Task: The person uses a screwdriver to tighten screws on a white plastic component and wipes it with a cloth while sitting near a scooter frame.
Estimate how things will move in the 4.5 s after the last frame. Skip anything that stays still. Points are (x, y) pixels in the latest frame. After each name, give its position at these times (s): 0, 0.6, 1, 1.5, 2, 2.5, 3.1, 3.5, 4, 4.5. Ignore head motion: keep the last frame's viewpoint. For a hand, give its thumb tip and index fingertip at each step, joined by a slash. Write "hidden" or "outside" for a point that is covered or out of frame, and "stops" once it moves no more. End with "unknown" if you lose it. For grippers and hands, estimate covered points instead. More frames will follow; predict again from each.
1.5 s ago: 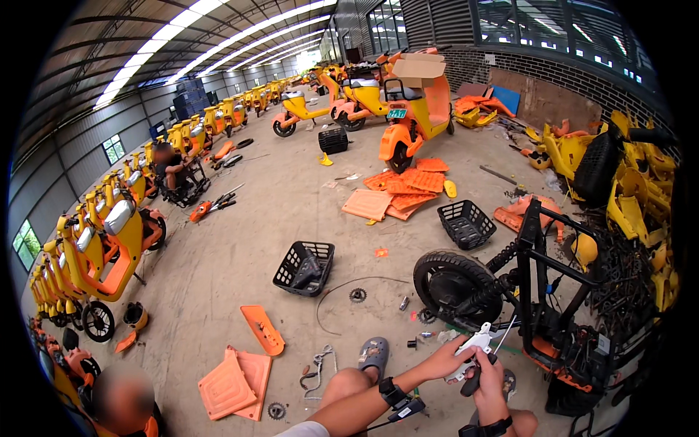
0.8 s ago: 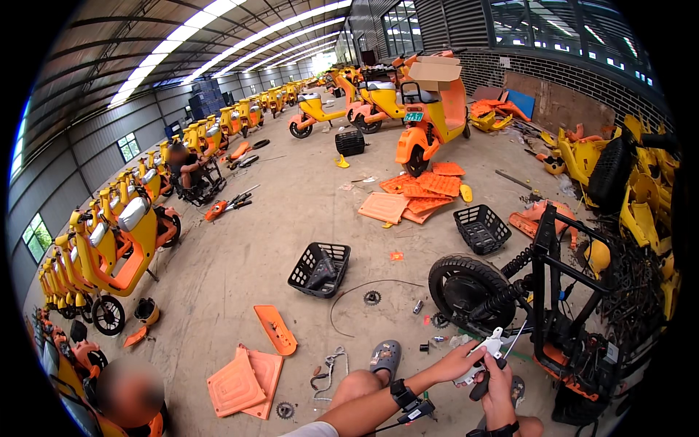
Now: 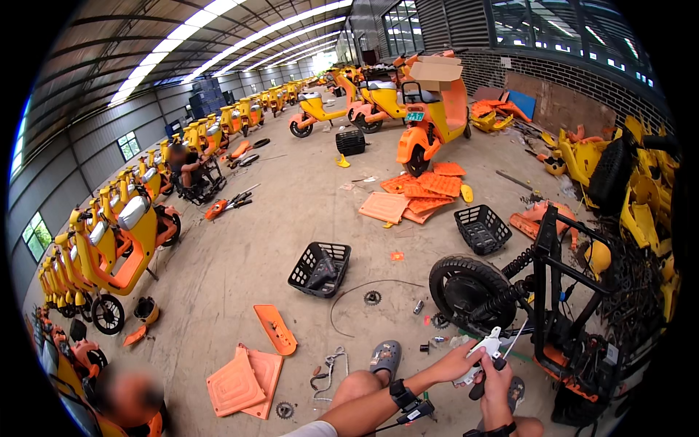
white plastic light housing: (487, 347) (477, 352) (481, 347) (470, 335) (458, 327) (460, 329) (459, 308) stops
black-handled screwdriver: (499, 364) (492, 367) (498, 367) (500, 367) (523, 364) (551, 307) (492, 348) (489, 349) (517, 344) (502, 350)
left hand: (484, 348)/(486, 350) (481, 353)/(479, 352) (484, 355)/(483, 346) (472, 345)/(467, 332) (467, 330)/(465, 326) (466, 325)/(469, 323) (465, 308)/(465, 305) (465, 308)/(464, 307) (469, 305)/(471, 307) (467, 307)/(472, 314)
right hand: (487, 354)/(484, 356) (477, 360)/(480, 359) (490, 358)/(486, 359) (498, 358)/(492, 357) (511, 358)/(513, 345) (535, 302)/(523, 272) (477, 346)/(479, 336) (476, 349)/(478, 340) (507, 348)/(512, 334) (494, 353)/(503, 336)

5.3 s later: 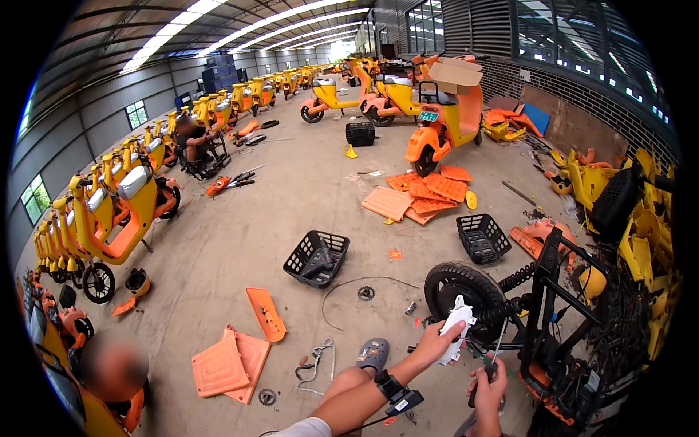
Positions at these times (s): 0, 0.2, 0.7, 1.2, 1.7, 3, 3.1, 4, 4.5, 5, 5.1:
white plastic light housing: (457, 323) (450, 323) (436, 317) (435, 321) (433, 323) (429, 325) (429, 325) (425, 324) (436, 324) stops
black-handled screwdriver: (490, 368) (489, 367) (469, 368) (456, 370) (456, 369) (457, 368) (457, 367) (452, 368) (473, 366) (466, 369) (466, 369)
left hand: (463, 320)/(465, 328) (455, 318)/(457, 328) (423, 302)/(447, 313) (422, 305)/(445, 318) (424, 307)/(443, 321) (423, 309)/(441, 324) (423, 309)/(440, 325) (420, 309)/(430, 329) (426, 307)/(450, 320) stops
right hand: (480, 369)/(489, 355) (478, 371)/(489, 356) (461, 382)/(475, 362) (455, 383)/(464, 367) (455, 383)/(464, 366) unknown

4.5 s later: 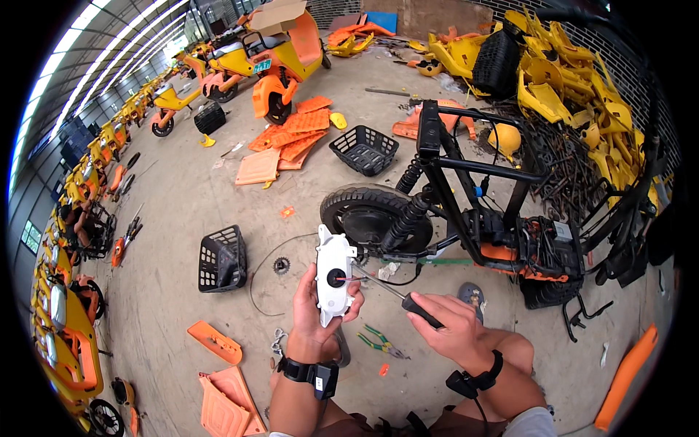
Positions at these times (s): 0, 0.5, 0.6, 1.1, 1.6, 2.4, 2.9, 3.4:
white plastic light housing: (334, 276) (337, 278) (336, 278) (335, 282) (338, 286) (351, 279) (371, 276) (379, 279)
black-handled screwdriver: (406, 300) (399, 307) (399, 308) (398, 309) (398, 314) (413, 310) (414, 279) (432, 270)
left hand: (311, 264)/(347, 263) (311, 266)/(350, 268) (311, 266)/(350, 269) (314, 270)/(347, 271) (320, 271)/(350, 277) (347, 275)/(359, 272) (374, 269)/(379, 264) (389, 272)/(382, 263)
right hand: (415, 316)/(418, 296) (411, 321)/(413, 302) (411, 322)/(412, 302) (415, 323)/(411, 306) (419, 329)/(411, 310) (412, 322)/(414, 299) (419, 287)/(418, 272) (432, 276)/(426, 270)

